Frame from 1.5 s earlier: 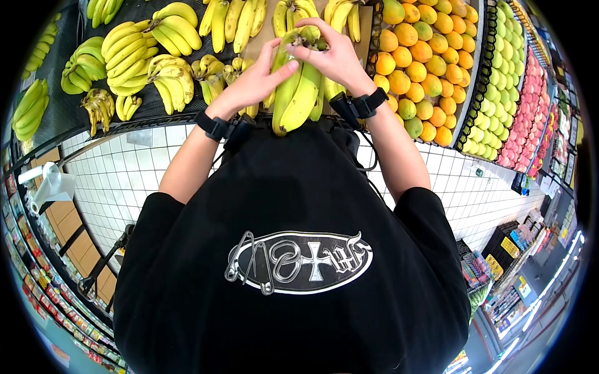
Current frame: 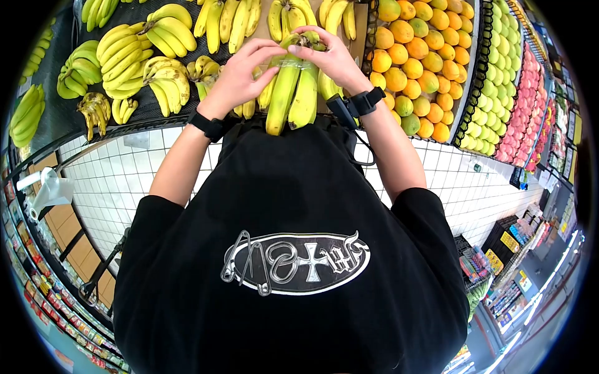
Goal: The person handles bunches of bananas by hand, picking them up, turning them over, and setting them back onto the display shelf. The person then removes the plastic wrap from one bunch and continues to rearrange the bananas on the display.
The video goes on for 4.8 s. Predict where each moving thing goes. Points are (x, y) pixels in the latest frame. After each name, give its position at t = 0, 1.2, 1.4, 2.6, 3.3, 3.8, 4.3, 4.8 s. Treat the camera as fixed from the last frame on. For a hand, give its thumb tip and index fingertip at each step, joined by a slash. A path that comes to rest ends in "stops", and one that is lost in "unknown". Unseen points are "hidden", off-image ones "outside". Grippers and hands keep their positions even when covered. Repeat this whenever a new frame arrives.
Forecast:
green banana bunch with clear plastic band: (293, 84) (286, 86) (280, 85) (265, 87) (272, 91) (263, 86) (267, 85) (275, 88)
left hand: (277, 64)/(279, 52) (287, 60)/(276, 25) (299, 55)/(288, 28) (262, 42)/(261, 34) (274, 49)/(275, 36) (243, 43)/(247, 30) (246, 50)/(257, 31) (259, 53)/(273, 33)
right hand: (292, 49)/(295, 33) (276, 63)/(283, 32) (273, 72)/(298, 12) (286, 72)/(288, 65) (301, 84)/(311, 75) (321, 66)/(316, 49) (301, 57)/(294, 52) (310, 92)/(315, 80)

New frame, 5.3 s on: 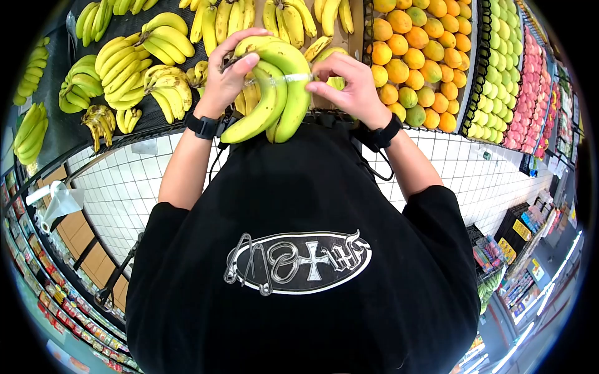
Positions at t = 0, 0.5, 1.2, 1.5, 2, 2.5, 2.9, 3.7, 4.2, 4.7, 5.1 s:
green banana bunch with clear plastic band: (273, 86) (270, 63) (299, 77) (298, 77) (294, 79) (304, 72) (284, 81) (265, 79) (284, 73) (281, 73) (275, 74)
left hand: (256, 53)/(263, 30) (273, 23)/(259, 7) (280, 57)/(275, 31) (268, 55)/(268, 49) (264, 75)/(265, 68) (264, 84)/(270, 77) (225, 100)/(228, 92) (217, 95)/(218, 81) (233, 85)/(227, 66) (237, 79)/(227, 64) (235, 71)/(231, 57)
right hand: (306, 88)/(313, 75) (265, 61)/(276, 13) (305, 53)/(301, 34) (303, 54)/(299, 37) (297, 60)/(295, 42) (312, 51)/(317, 38) (289, 69)/(308, 51) (284, 83)/(301, 58) (291, 84)/(300, 60) (291, 81)/(300, 63) (295, 75)/(303, 62)

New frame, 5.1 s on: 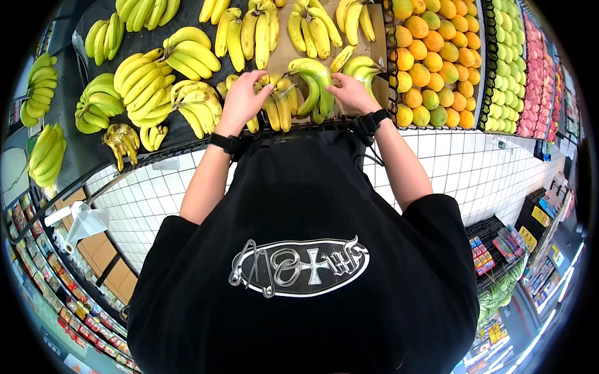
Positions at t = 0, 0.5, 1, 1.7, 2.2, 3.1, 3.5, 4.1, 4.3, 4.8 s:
yellow banana bunch with brown streaks: (313, 28) (321, 25) (325, 17) (364, 63) (375, 50) (357, 53) (364, 66) (359, 49) (343, 43) (321, 19)
left hand: (272, 84)/(265, 70) (321, 21)/outside (325, 9)/outside (338, 29)/(341, 29) (375, 53)/(354, 38) (336, 32)/(342, 28) (343, 47)/(354, 40) (339, 25)/(345, 30) (339, 26)/(327, 20) (328, 11)/outside
right hand: (327, 85)/(332, 72) (365, 75)/(362, 69) (376, 61)/(369, 56) (376, 37)/(357, 23) (392, 31)/(384, 18) (398, 52)/(394, 28) (384, 73)/(365, 35) (370, 68)/(366, 28) (354, 61)/(354, 24) (325, 27)/(325, 4)

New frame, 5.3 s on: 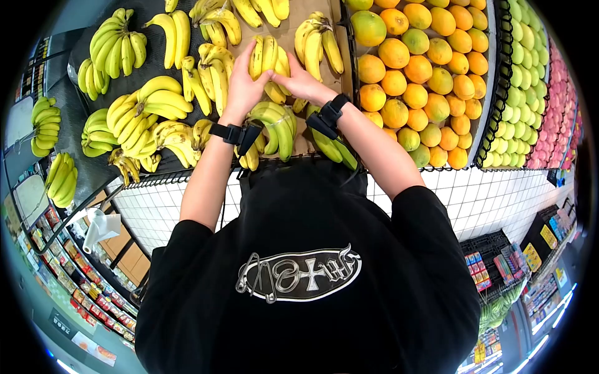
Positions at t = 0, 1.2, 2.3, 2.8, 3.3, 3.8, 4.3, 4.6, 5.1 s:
large yellow banana bunch: (165, 98) (165, 98) (166, 95) (133, 126) (123, 167) (127, 163) (108, 171) (111, 173) (117, 181)
left hand: (269, 69)/(253, 40) (170, 144)/(157, 135) (154, 89)/(140, 78) (122, 133)/(106, 121) (102, 178)/(97, 150) (112, 184)/(109, 149) (86, 185)/(96, 167) (97, 191)/(95, 170) (102, 201)/(102, 178)
right hand: (268, 72)/(288, 52) (254, 112)/(249, 101) (225, 141)/(226, 129) (160, 170)/(156, 147) (107, 179)/(105, 153) (111, 181)/(111, 161) (114, 201)/(101, 189) (117, 194)/(102, 191) (121, 198)/(94, 187)

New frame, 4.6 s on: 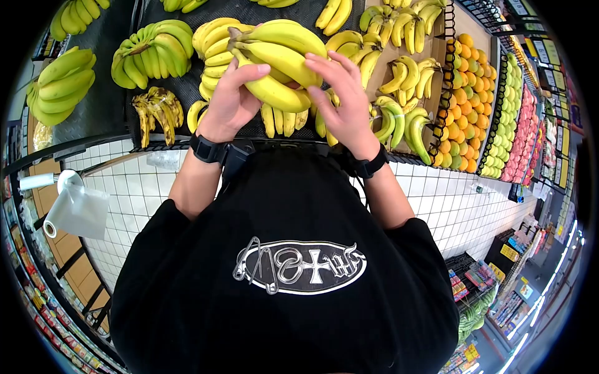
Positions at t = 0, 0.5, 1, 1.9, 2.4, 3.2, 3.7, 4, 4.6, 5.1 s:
large yellow banana bunch: (279, 64) (286, 79) (289, 76) (292, 79) (298, 101) (308, 77) (302, 72) stops
left hand: (262, 62)/(272, 38) (256, 85)/(284, 54) (268, 66)/(283, 53) (280, 92)/(287, 54) (274, 116)/(296, 70) (283, 61)/(283, 45) (297, 87)/(281, 45) (291, 87)/(277, 40) (280, 83)/(268, 28) (268, 83)/(262, 30)
right hand: (306, 90)/(303, 64) (296, 102)/(312, 45) (295, 103)/(307, 54) (324, 100)/(329, 68) (319, 118)/(314, 74) (316, 87)/(329, 65) (315, 95)/(327, 68) (313, 106)/(314, 72) (346, 93)/(344, 80) (354, 82)/(360, 66)

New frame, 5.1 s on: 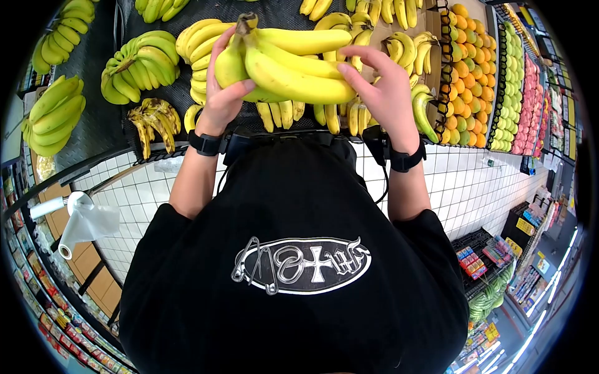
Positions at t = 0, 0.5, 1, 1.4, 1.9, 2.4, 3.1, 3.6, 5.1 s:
large yellow banana bunch: (281, 64) (286, 83) (284, 64) (272, 73) (267, 76) (278, 71) (274, 75) (270, 59) (285, 68)
left hand: (249, 81)/(235, 28) (234, 86)/(247, 24) (231, 50)/(242, 26) (259, 59)/(238, 37) (247, 57)/(245, 41) (250, 66)/(249, 44) (237, 64)/(242, 46) (256, 71)/(208, 37) (284, 82)/(259, 20)
right hand: (341, 67)/(345, 49) (367, 43)/(332, 38) (321, 72)/(308, 43) (291, 125)/(284, 53) (286, 115)/(282, 66) (319, 66)/(300, 61) (308, 76)/(312, 41) (320, 68)/(321, 46) (298, 75)/(302, 41)

